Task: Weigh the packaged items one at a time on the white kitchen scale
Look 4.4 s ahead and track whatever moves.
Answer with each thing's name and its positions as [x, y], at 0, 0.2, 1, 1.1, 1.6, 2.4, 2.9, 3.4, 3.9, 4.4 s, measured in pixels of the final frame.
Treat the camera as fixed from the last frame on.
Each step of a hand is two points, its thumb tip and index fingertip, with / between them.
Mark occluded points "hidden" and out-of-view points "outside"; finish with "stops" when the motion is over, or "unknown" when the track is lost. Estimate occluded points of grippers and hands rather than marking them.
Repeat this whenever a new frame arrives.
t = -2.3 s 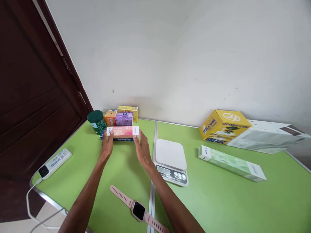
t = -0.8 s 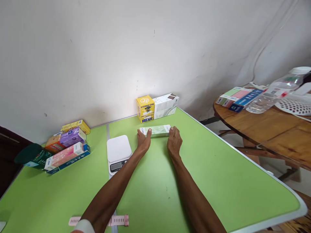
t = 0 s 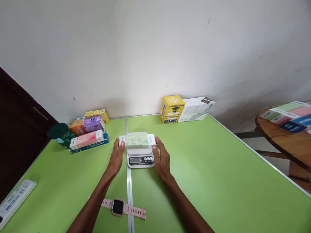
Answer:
light green and white toothpaste box: [138, 140] [138, 141] [138, 141] [138, 141] [138, 141] [111, 134] [85, 136] stops
right hand: [154, 146]/[155, 137] [165, 143]/[164, 137] [166, 142]/[165, 139] [166, 142]/[165, 139] [165, 143]/[163, 138] [126, 139]/[129, 127] [92, 137]/[99, 128] [127, 146]/[129, 132] [188, 125]/[185, 121] [181, 116]/[180, 113]

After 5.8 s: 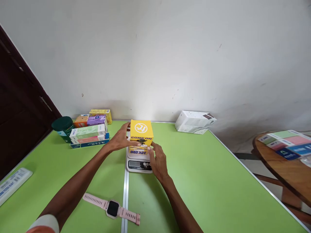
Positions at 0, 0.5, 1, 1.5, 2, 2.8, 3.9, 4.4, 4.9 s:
yellow carton: [141, 136] [141, 136] [141, 136] [141, 136] [98, 150] [58, 146] stops
white box with brown squares: [195, 122] [195, 122] [195, 122] [195, 122] [195, 122] [195, 122] [180, 122] [174, 123] [165, 124]
left hand: [139, 145]/[133, 123] [115, 142]/[116, 143] [119, 146]/[117, 143] [144, 147]/[135, 124] [100, 159]/[88, 143] [70, 148]/[49, 148] [129, 126]/[113, 114] unknown
right hand: [151, 147]/[149, 142] [163, 148]/[158, 146] [164, 149]/[158, 146] [157, 131]/[146, 126] [121, 142]/[115, 135] [171, 147]/[160, 144] [203, 119]/[188, 121] unknown

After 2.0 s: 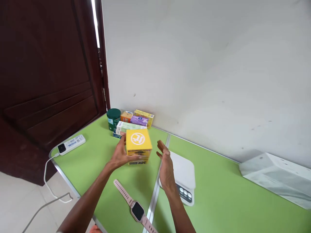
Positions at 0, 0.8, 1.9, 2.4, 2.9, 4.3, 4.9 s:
yellow carton: [138, 146] [106, 128] stops
white box with brown squares: [277, 177] [277, 177] [247, 163] [240, 160] [230, 156] [189, 160] [191, 159]
left hand: [142, 157]/[132, 136] [114, 134]/[101, 127] [183, 139]/[166, 120] unknown
right hand: [169, 151]/[159, 141] [241, 192]/[216, 178] outside/[273, 170] unknown

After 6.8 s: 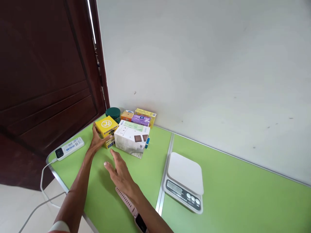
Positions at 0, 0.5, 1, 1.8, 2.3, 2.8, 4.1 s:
yellow carton: [107, 130] [95, 146] [141, 164] [197, 158] [192, 158] [192, 158] [270, 166]
left hand: [112, 136]/[99, 124] [104, 155]/[90, 143] unknown
right hand: [104, 164]/[110, 149] [93, 173]/[106, 149] [143, 187]/[179, 176] [198, 175]/[212, 162] [228, 192]/[215, 179] [231, 195]/[220, 182] [244, 162]/[273, 174]

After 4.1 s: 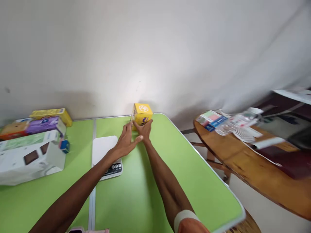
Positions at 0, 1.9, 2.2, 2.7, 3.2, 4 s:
white box with brown squares: [30, 162] [85, 150] [104, 143] [107, 140] [107, 140] [143, 136]
left hand: [142, 137]/[133, 122] [67, 174]/[55, 154] [94, 160]/[80, 142] [70, 155]/[78, 150] [69, 156]/[77, 150] [134, 146]/[123, 128]
right hand: [133, 119]/[144, 118] [91, 155]/[108, 136] [110, 144]/[118, 135] [133, 143]/[130, 137] unknown

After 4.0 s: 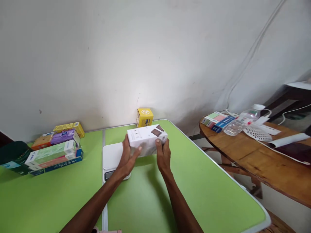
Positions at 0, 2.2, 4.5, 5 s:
light green and white toothpaste box: [51, 154] [59, 154] hidden hidden
left hand: [139, 148]/[129, 134] [42, 164]/[34, 161] [99, 171]/[94, 165] [103, 163]/[95, 157]

